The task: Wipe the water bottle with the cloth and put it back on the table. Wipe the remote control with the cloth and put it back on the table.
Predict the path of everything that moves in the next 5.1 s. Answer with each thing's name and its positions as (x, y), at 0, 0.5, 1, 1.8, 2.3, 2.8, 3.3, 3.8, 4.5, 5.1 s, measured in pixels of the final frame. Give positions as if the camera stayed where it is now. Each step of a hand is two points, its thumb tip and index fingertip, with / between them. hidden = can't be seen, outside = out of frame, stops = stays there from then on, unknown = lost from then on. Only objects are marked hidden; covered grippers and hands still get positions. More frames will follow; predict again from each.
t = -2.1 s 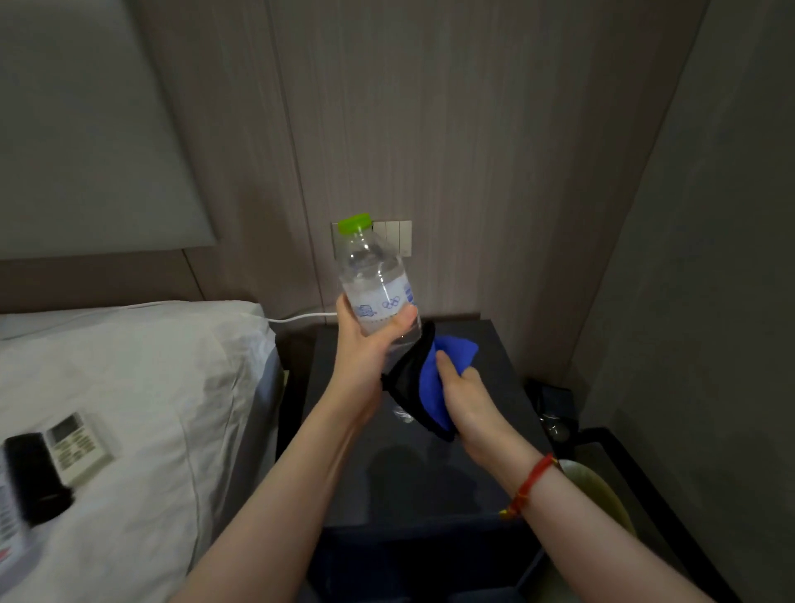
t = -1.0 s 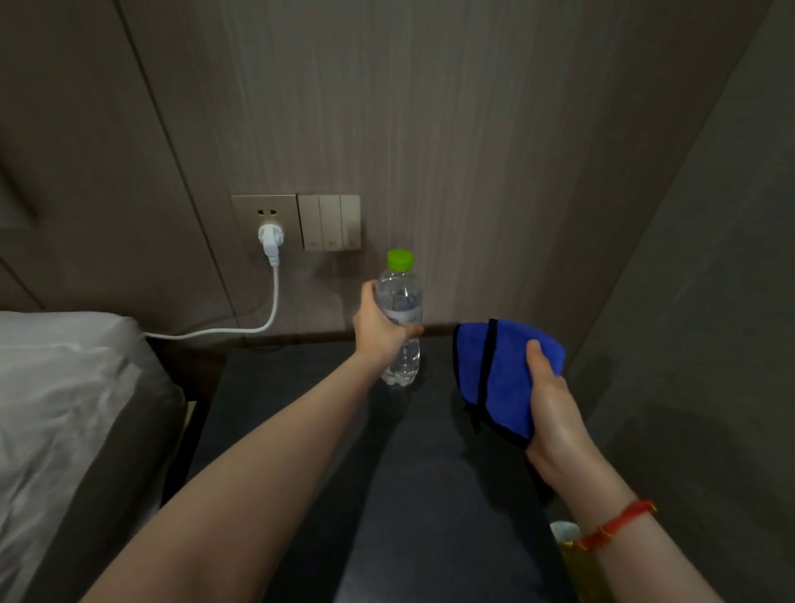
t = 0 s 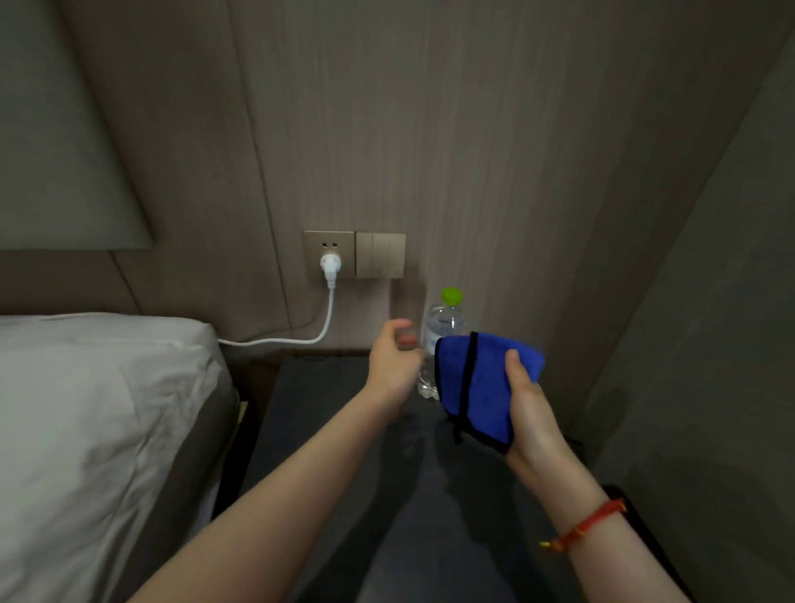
blue cloth with black trim: (481, 383) (192, 472) outside (14, 521) (196, 520) (223, 563) (265, 476) outside (185, 602) (234, 542)
small cream remote with display: outside outside outside outside outside (220, 452) outside (131, 500) (144, 595) outside
left hand: (422, 352)/(410, 321) (127, 470)/(148, 442) outside outside (36, 576)/(52, 462) (238, 569)/(242, 458) outside/(242, 538) (215, 530)/(227, 522) (184, 586)/outside outside
right hand: (504, 349)/(480, 356) (250, 415)/(166, 429) (34, 466)/outside (101, 461)/outside (226, 473)/(92, 470) (131, 570)/(172, 461) (221, 414)/(223, 420) outside/(142, 536) (88, 585)/(108, 525) (157, 516)/(152, 500)

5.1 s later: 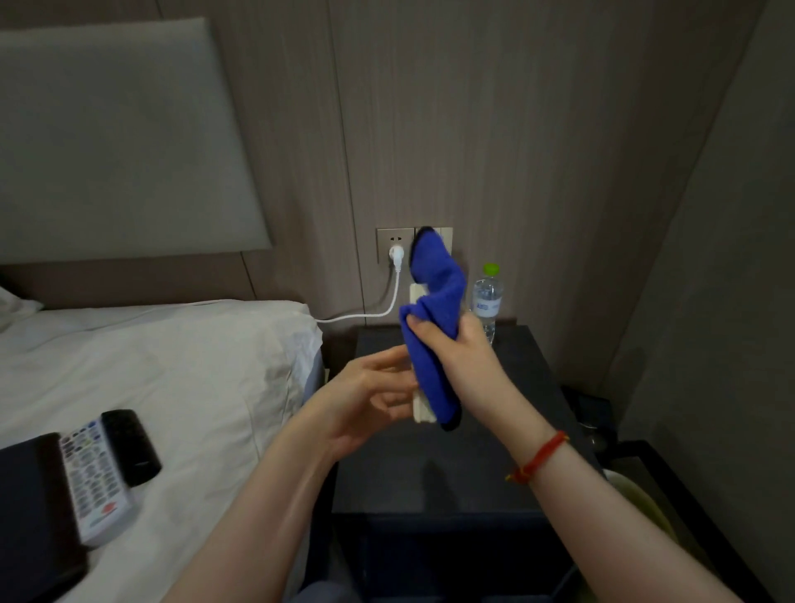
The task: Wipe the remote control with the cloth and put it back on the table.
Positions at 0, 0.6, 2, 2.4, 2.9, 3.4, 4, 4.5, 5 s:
blue cloth with black trim: (435, 317) (430, 373) (452, 375) (425, 344) (426, 361) (468, 339) (533, 343) (533, 342) (509, 335)
small cream remote with display: (420, 361) (403, 330) (391, 358) (400, 359) (398, 333) (436, 329) (453, 340) (458, 343) (457, 351)
left hand: (425, 382)/(444, 348) (420, 354)/(414, 323) (381, 344)/(405, 337) (404, 345)/(427, 349) (420, 335)/(412, 346) (442, 327)/(444, 333) (469, 344)/(448, 346) (476, 349)/(450, 347) (429, 326)/(428, 329)
right hand: (405, 311)/(407, 302) (430, 322)/(396, 333) (434, 369)/(422, 360) (399, 327)/(384, 326) (420, 395)/(414, 345) (454, 333)/(454, 328) (540, 320)/(533, 318) (543, 320)/(535, 319) (525, 310)/(507, 311)

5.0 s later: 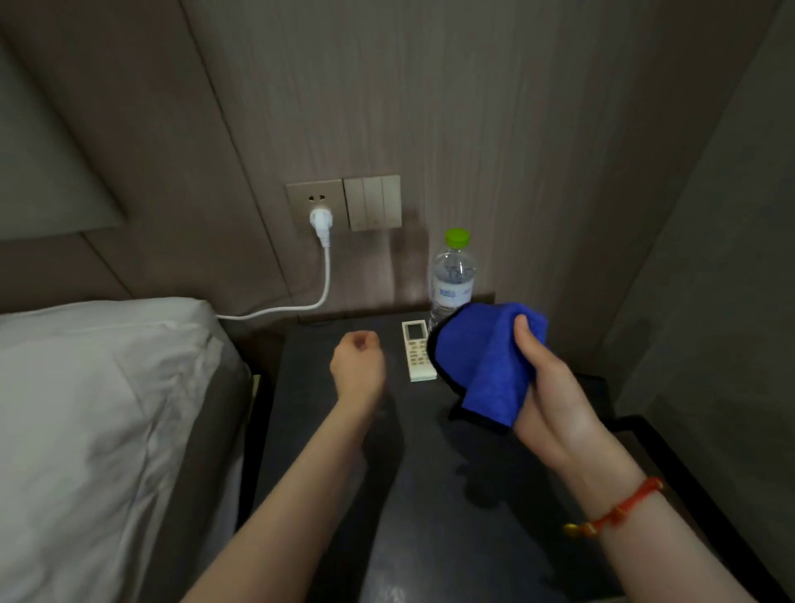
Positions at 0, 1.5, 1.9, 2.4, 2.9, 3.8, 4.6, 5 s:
blue cloth with black trim: (486, 358) outside outside outside (138, 596) (135, 568) outside outside
left hand: (368, 333)/(369, 335) outside outside outside outside outside/(17, 577) (13, 513)/(59, 567) (97, 548)/(145, 545)
right hand: (512, 317)/(482, 316) outside outside outside (101, 542)/(125, 500) (159, 479)/(123, 483) outside/(99, 568) outside/(219, 549)

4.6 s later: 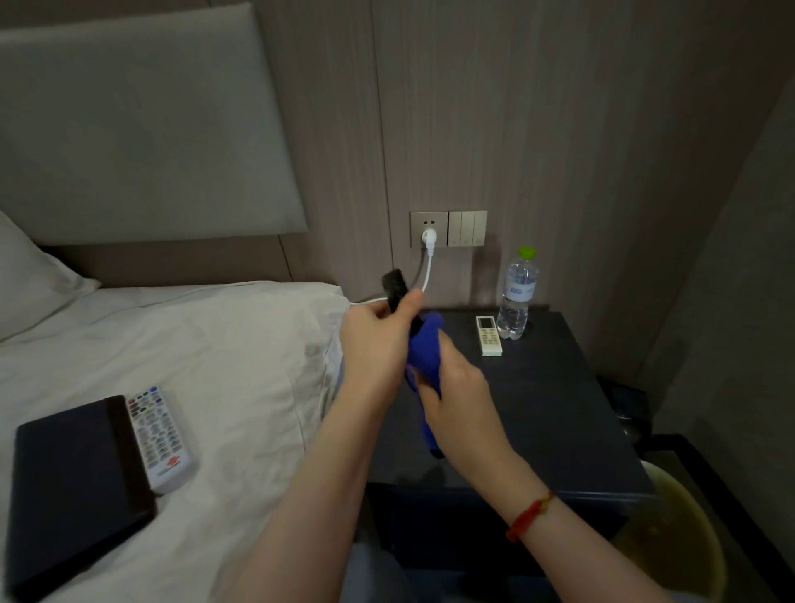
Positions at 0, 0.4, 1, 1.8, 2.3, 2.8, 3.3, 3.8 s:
blue cloth with black trim: (425, 354) (450, 354) (439, 377) (410, 371) (434, 375) (488, 355) (543, 310) (553, 321)
black remote: (399, 296) (413, 306) (412, 293) (384, 310) (408, 318) (458, 316) (465, 321) (473, 323)
left hand: (414, 289)/(420, 309) (423, 311)/(433, 316) (420, 318)/(441, 320) (399, 326)/(404, 336) (422, 324)/(415, 333) (472, 325)/(467, 330) (475, 327)/(458, 330) (481, 330)/(465, 335)
right hand: (412, 366)/(415, 324) (444, 381)/(451, 327) (427, 359)/(409, 342) (400, 378)/(398, 344) (428, 380)/(428, 340) (480, 331)/(479, 341) (563, 291)/(543, 291) (573, 304)/(554, 303)

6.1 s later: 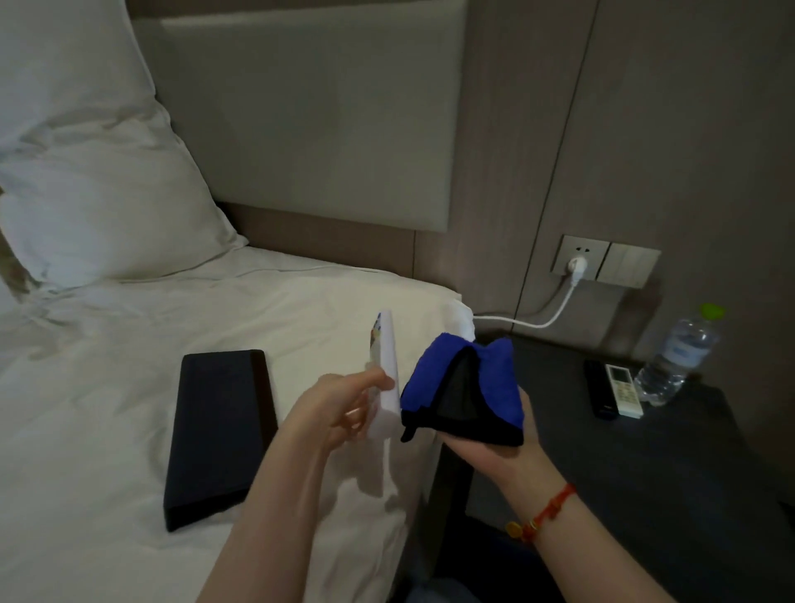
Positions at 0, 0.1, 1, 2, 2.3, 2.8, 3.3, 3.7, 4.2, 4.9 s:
blue cloth with black trim: hidden (491, 389) (648, 399) (655, 359) (629, 399) (613, 420) (626, 426) (657, 460) (687, 401) (614, 449)
long white remote with colored buttons: (384, 373) (421, 362) (671, 376) (669, 434) (656, 407) (628, 352) (606, 344) (614, 353) (660, 401) (617, 349)
left hand: (394, 389)/(382, 392) (434, 391)/(424, 377) (654, 440)/(676, 398) (668, 486)/(672, 435) (644, 497)/(649, 451) (642, 331)/(625, 342) (634, 375)/(608, 380) (607, 368)/(626, 386) (647, 385)/(668, 398) (629, 372)/(620, 387)

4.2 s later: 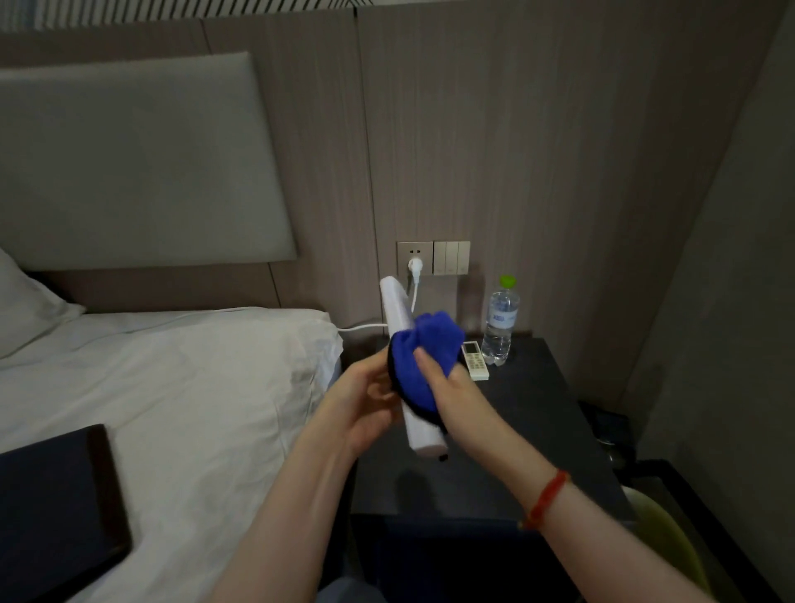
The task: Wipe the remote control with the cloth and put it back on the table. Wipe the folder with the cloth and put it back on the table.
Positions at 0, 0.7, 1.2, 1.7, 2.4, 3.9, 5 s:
blue cloth with black trim: (425, 358) (400, 410) (407, 415) (413, 410) (444, 370) (489, 346) (245, 420)
long white remote with colored buttons: (407, 363) (391, 331) (376, 343) (380, 338) (412, 326) (440, 366) (440, 366)
dark folder with brown spine: (58, 512) (58, 512) (58, 512) (58, 512) hidden hidden (28, 517)
left hand: (404, 354)/(419, 359) (404, 347)/(406, 360) (387, 338)/(385, 356) (398, 351)/(410, 371) (428, 331)/(414, 340) (423, 337)/(419, 334) (92, 501)/outside
right hand: (406, 350)/(386, 357) (386, 415)/(390, 380) (393, 428)/(402, 361) (407, 385)/(395, 384) (441, 354)/(434, 362) (494, 328)/(488, 324) (263, 395)/(229, 398)

